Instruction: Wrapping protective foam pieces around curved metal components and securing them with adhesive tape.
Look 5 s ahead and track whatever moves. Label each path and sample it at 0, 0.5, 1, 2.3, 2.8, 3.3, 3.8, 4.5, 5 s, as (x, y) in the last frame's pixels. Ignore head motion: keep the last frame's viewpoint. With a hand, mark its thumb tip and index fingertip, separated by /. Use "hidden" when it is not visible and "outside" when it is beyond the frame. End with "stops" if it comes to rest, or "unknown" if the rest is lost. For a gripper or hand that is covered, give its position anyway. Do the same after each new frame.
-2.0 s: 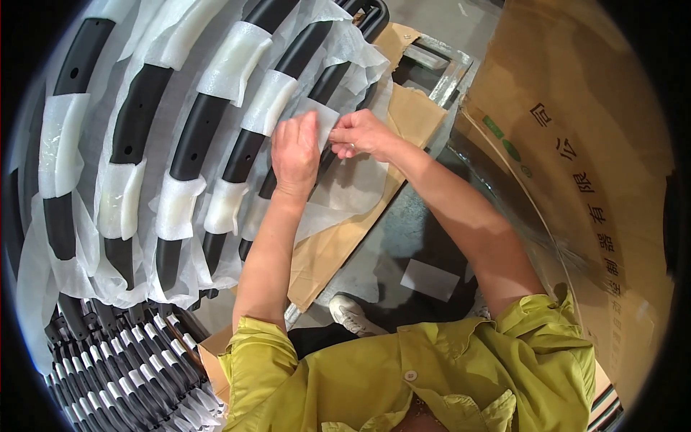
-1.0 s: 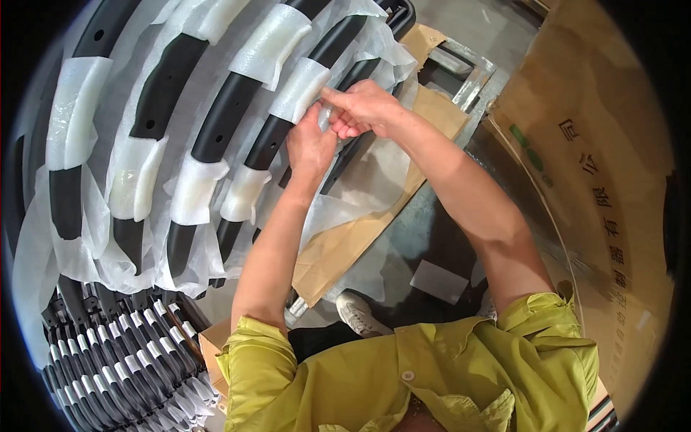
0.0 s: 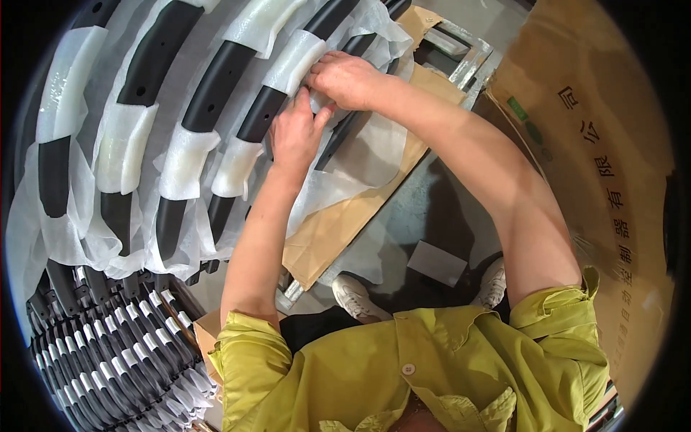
white foam piece with tape: (318, 100) (318, 100) (330, 91) (325, 101) stops
white foam piece with tape: (436, 264) (436, 264) (436, 264) (376, 243) (336, 235) (331, 248) (398, 195) (367, 181) (388, 179)
thin translucent white wrapping sheet: (358, 160) (358, 160) (358, 160) (358, 160) (358, 160) (358, 160) (358, 160) (325, 195) (324, 205)
left hand: (330, 105)/(307, 94) (332, 103)/(308, 89) (329, 109)/(308, 85) (368, 234)/(362, 223) (320, 227)/(311, 219) (320, 234)/(322, 228) (320, 205)/(323, 194) (318, 235)/(313, 224) (311, 251)/(326, 228)
right hand: (327, 100)/(315, 85) (340, 94)/(319, 83) (332, 107)/(329, 114) (408, 239)/(403, 233) (397, 238)/(394, 237) (376, 253)/(352, 236) (422, 202)/(420, 195) (384, 182)/(383, 179) (410, 180)/(400, 176)

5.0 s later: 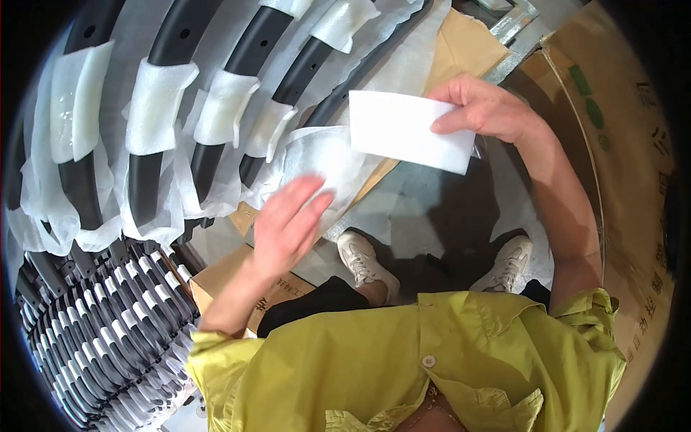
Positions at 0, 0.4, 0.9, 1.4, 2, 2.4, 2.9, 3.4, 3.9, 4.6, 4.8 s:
white foam piece with tape: (410, 131) (383, 146) (350, 143) (326, 150) (313, 142) (311, 140) (307, 130) (304, 134) (299, 135) (292, 137) (292, 137)
thin translucent white wrapping sheet: (329, 157) (312, 176) (380, 108) stops
left hand: (312, 211)/(331, 186) (295, 216)/(294, 214) (306, 120)/(297, 111) (296, 121)/(289, 120) (288, 152)/(288, 142) (308, 157)/(309, 146) (309, 149)/(295, 124) (305, 143)/(297, 127) (294, 144)/(297, 127) (312, 151)/(292, 125) (307, 168)/(292, 145)
right hand: (437, 135)/(424, 128) (412, 144)/(395, 136) (358, 140)/(354, 136) (325, 141)/(326, 133) (321, 154)/(327, 157) (324, 152)/(326, 159) (307, 137)/(309, 149) (309, 132)/(314, 146) (306, 139)/(307, 129) unknown

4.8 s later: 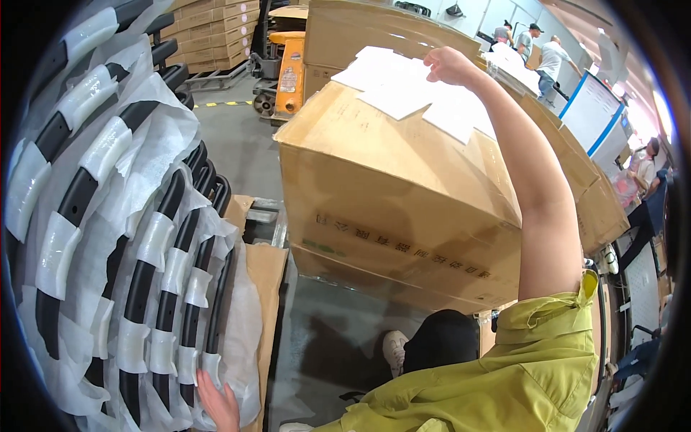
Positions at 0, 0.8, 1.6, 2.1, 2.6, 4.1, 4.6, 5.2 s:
white foam piece with tape: hidden (403, 33) (184, 316) (222, 319) (223, 334) (221, 354) stops
left hand: (222, 387)/(205, 374) (228, 377)/(213, 356) (223, 329)/(208, 301) (196, 355)/(210, 329) (221, 355)/(222, 347) (216, 370)/(211, 364) stops
right hand: (430, 76)/(428, 65) (423, 5)/outside (233, 285)/(220, 275) (241, 277)/(238, 273) (238, 284)/(236, 282) (255, 307)/(256, 310) (250, 320)/(251, 322) (251, 302)/(242, 302)

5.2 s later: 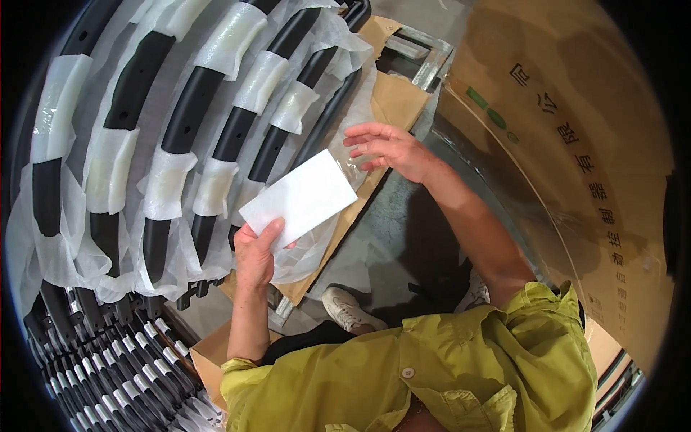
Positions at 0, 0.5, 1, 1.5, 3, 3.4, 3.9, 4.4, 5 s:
white foam piece with tape: (299, 201) (300, 203) (314, 210) (302, 178) (326, 247) (328, 260) (344, 246) (333, 245) (331, 248)
left hand: (280, 220)/(280, 208) (274, 221)/(281, 212) (290, 222)/(303, 207) (295, 214)/(286, 189) (337, 215)/(344, 189) (346, 234)/(360, 209) (355, 226)/(367, 203) (337, 202)/(344, 186) (337, 201)/(348, 184)
right hand: (363, 143)/(350, 138) (360, 153)/(354, 154) (361, 158)/(359, 168) (340, 182)/(328, 177) (352, 155)/(339, 140) (344, 180)/(346, 178) (351, 182)/(354, 185) (375, 145)/(369, 137) (374, 172)/(357, 164)

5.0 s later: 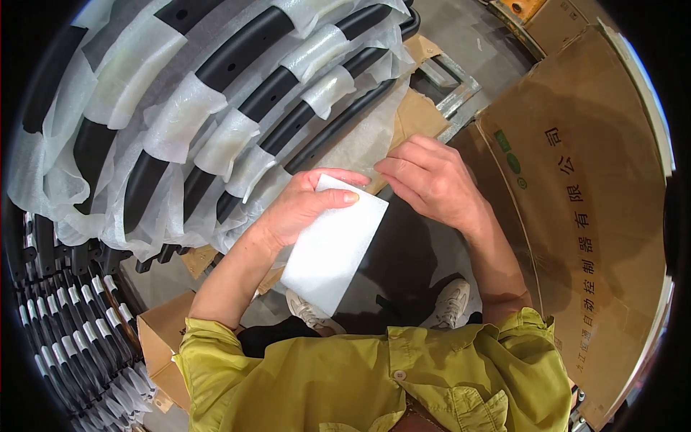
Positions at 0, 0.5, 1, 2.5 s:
white foam piece with tape: (335, 244) (334, 246) (334, 246) (347, 216)
left hand: (356, 198)/(366, 184) (359, 198)/(371, 182) (359, 199)/(369, 183) (338, 168)/(344, 160)
right hand: (398, 179)/(388, 168) (395, 182)/(389, 171) (392, 184)/(388, 177) (367, 177)/(363, 172)

